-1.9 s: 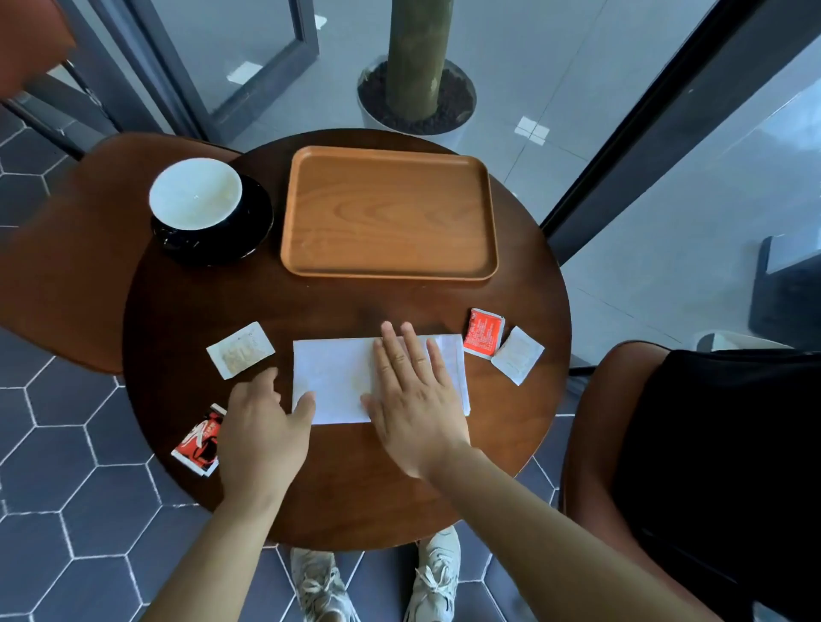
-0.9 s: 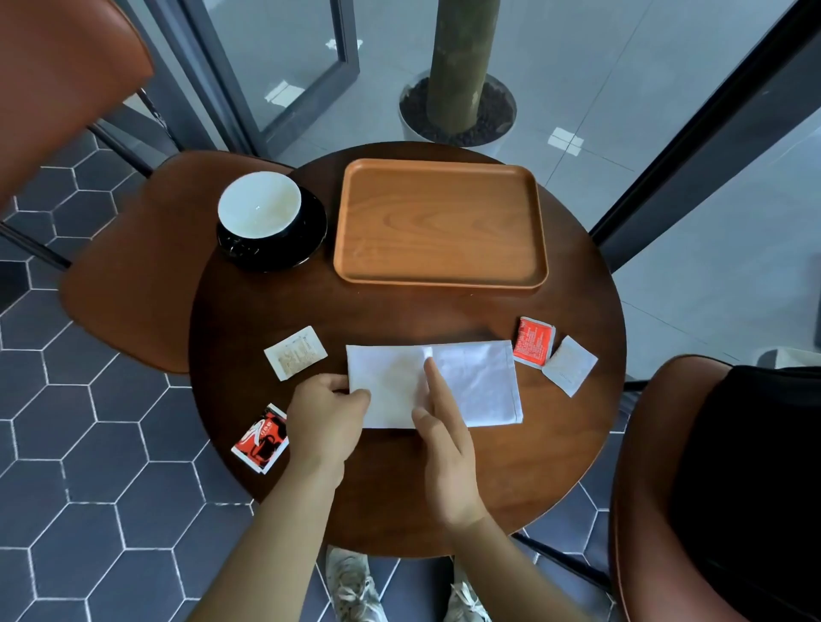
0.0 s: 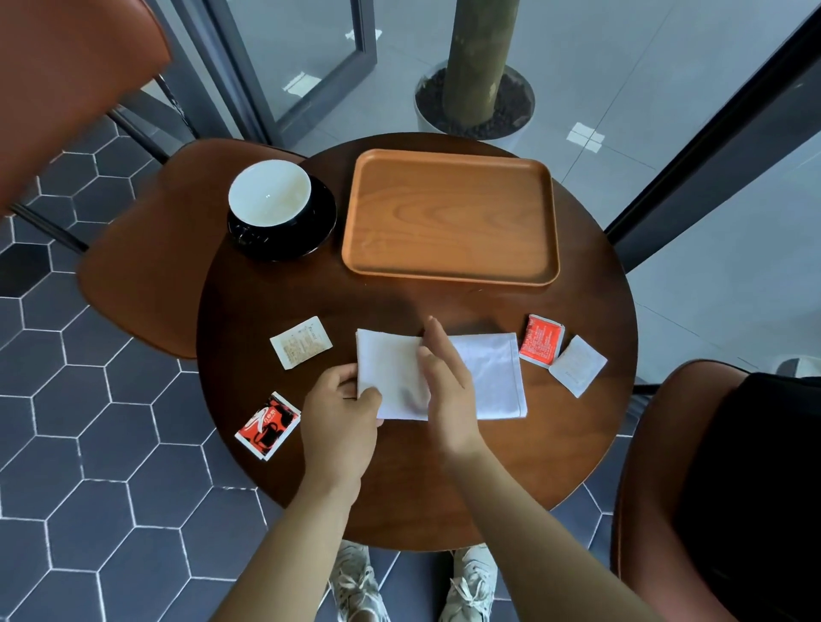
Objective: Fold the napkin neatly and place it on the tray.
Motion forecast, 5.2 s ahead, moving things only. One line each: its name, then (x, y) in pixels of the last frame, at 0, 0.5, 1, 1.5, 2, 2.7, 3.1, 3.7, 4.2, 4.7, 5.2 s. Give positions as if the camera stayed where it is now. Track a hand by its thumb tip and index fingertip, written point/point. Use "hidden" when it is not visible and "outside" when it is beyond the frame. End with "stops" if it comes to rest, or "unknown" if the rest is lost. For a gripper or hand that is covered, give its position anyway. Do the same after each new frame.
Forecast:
white cloth napkin: (440, 376) (442, 372) (479, 370) (482, 366) (492, 375) (491, 376) (491, 376) (484, 375) (476, 371) (458, 331) (425, 325)
left hand: (370, 390)/(370, 367) (373, 384)/(368, 358) (458, 383)/(461, 361) (523, 409)/(519, 405) (501, 387)/(482, 337) (510, 400)/(482, 339) (516, 400)/(482, 348) (465, 397)/(434, 375) (438, 377)/(437, 355) (449, 366)/(443, 350) (401, 350)/(389, 320)
right hand: (419, 348)/(423, 315) (426, 408)/(428, 364) (451, 316)/(466, 332) (523, 351)/(515, 332) (521, 386)/(515, 352) (517, 395)/(517, 351) (518, 393)/(515, 353) (509, 356)/(510, 338) (509, 367)/(521, 358) (484, 347)/(504, 340) (451, 364)/(454, 337)

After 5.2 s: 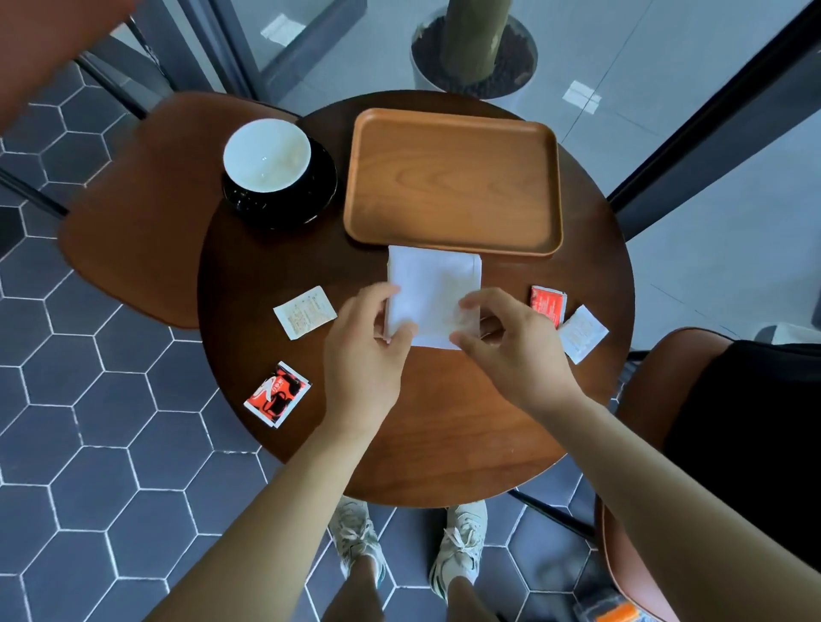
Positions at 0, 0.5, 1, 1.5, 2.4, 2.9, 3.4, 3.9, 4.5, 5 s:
white cloth napkin: (434, 296) (409, 249) (421, 179) (419, 175) (400, 155) (401, 142) (399, 147) stops
left hand: (410, 321)/(397, 291) (381, 279)/(379, 260) (403, 198)/(399, 186) (401, 210)/(399, 188) (385, 193)/(387, 183) (396, 160)/(390, 134) (405, 165)/(387, 118) (405, 163)/(387, 116) (405, 185)/(392, 137) (399, 184)/(389, 136)
right hand: (459, 334)/(461, 308) (432, 285)/(434, 258) (440, 200)/(443, 182) (441, 204)/(447, 185) (432, 190)/(431, 183) (422, 158)/(429, 125) (412, 163)/(425, 130) (410, 163)/(423, 129) (423, 179)/(431, 144) (427, 173)/(432, 143)

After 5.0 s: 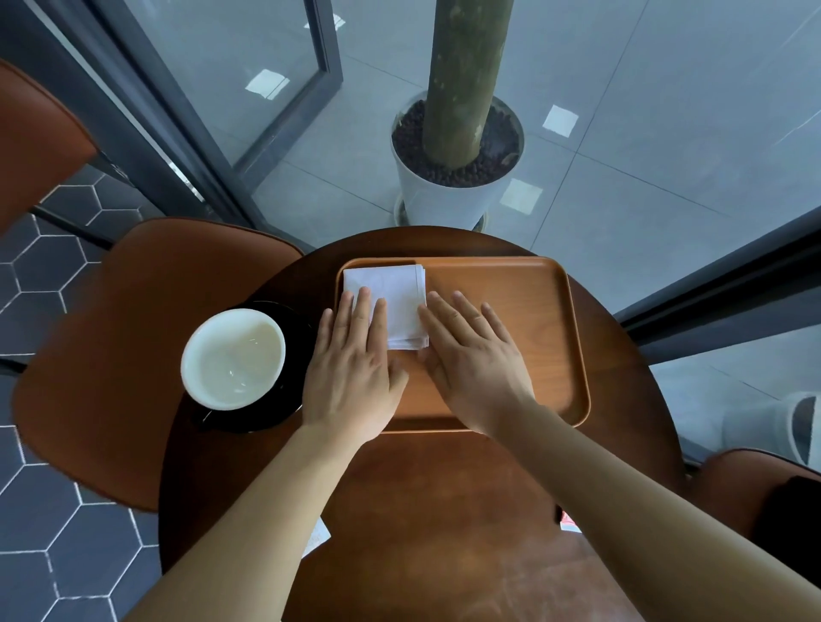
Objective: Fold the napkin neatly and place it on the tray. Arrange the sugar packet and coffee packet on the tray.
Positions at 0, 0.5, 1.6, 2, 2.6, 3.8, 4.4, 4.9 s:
brown and white sugar packet: (316, 536) hidden (290, 541) (363, 526) (407, 511) (359, 526) (344, 556) (328, 528)
brown and white sugar packet: hidden hidden (622, 537) (545, 528) (479, 550) (504, 551) (388, 533) (377, 544)
red and black coffee packet: hidden hidden outside (368, 588) (420, 571) (421, 579) stops
red and black coffee packet: (568, 522) (568, 522) (583, 511) (510, 534) (458, 545) stops
left hand: (393, 356)/(376, 299) (387, 385)/(368, 329) outside/(262, 555) (357, 587)/(346, 531) (417, 591)/(398, 543) (348, 557)/(320, 521) (321, 541)/(304, 513) (328, 565)/(309, 529)
right hand: (424, 347)/(427, 303) (438, 363)/(439, 324) (586, 550)/(603, 488) (498, 576)/(510, 507) (494, 601)/(490, 545) (512, 553)/(510, 525) (405, 508)/(391, 503) (405, 534)/(398, 529)

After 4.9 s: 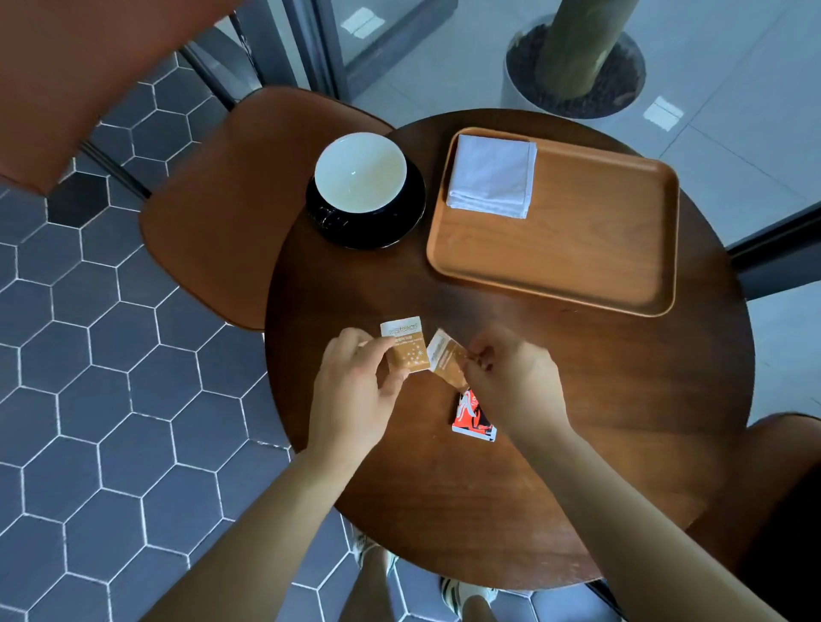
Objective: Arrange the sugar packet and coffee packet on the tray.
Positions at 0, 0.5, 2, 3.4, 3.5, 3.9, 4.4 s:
brown and white sugar packet: (450, 359) (431, 346) (413, 343) (463, 248) stops
left hand: (400, 373)/(390, 340) (393, 376)/(384, 340) (382, 350)/(385, 319) (409, 312)/(394, 284) (409, 313)/(393, 284) (414, 315)/(397, 288) (484, 416)/(471, 358)
right hand: (476, 360)/(469, 355) (458, 354)/(463, 358) (426, 334)/(425, 343) (475, 243)/(484, 246) (481, 243)/(490, 246) (517, 317)/(518, 308) (524, 394)/(535, 349)

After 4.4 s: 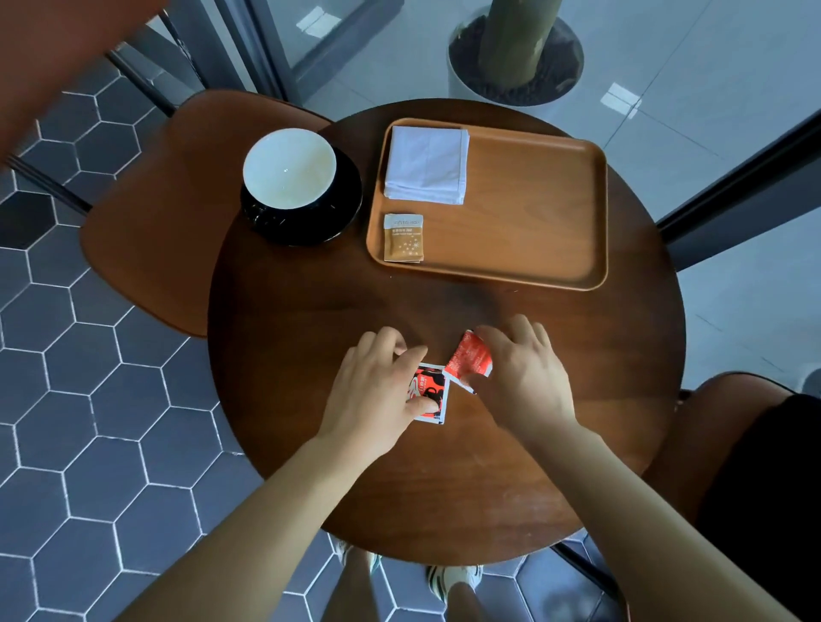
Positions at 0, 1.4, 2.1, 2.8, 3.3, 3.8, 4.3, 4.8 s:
red and black coffee packet: (427, 392) (413, 390) (420, 390) (430, 389) (441, 381) hidden hidden hidden
red and black coffee packet: (470, 359) (445, 395) (432, 388) (438, 388) (450, 380) (469, 244) (446, 231) (444, 228)
left hand: (433, 400)/(417, 345) (388, 392)/(389, 361) (402, 386)/(390, 353) (424, 382)/(416, 354) (435, 372)/(424, 343) (394, 307)/(378, 263) (395, 305)/(378, 258) (393, 295)/(385, 257)
right hand: (471, 375)/(479, 330) (455, 370)/(446, 360) (434, 393)/(442, 370) (438, 394)/(448, 373) (462, 371)/(455, 364) (478, 237)/(482, 237) (461, 226)/(466, 235) (471, 227)/(478, 227)

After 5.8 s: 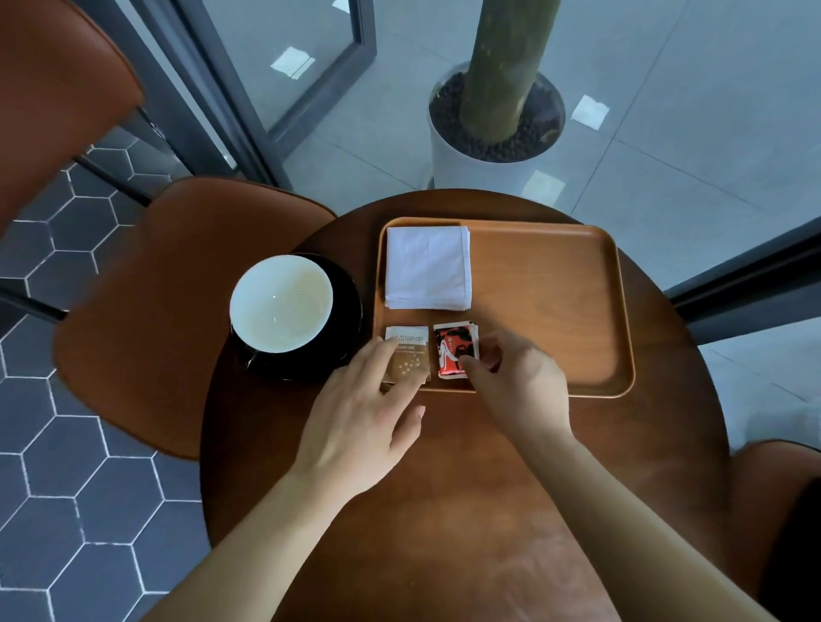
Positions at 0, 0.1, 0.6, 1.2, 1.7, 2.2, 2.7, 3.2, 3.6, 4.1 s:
left hand: (413, 403)/(414, 370) (414, 406)/(413, 372) (412, 404)/(411, 372) (412, 388)/(409, 352) (412, 371)/(415, 323) (406, 363)/(422, 322) (388, 404)/(397, 366) (390, 404)/(395, 374) (392, 409)/(398, 376) (402, 407)/(407, 368)
right hand: (467, 355)/(478, 348) (463, 359)/(475, 348) (460, 355)/(469, 348) (448, 356)/(462, 330) (440, 348)/(445, 320) (444, 342)/(449, 315) (454, 367)/(464, 345) (463, 360)/(465, 342) stops

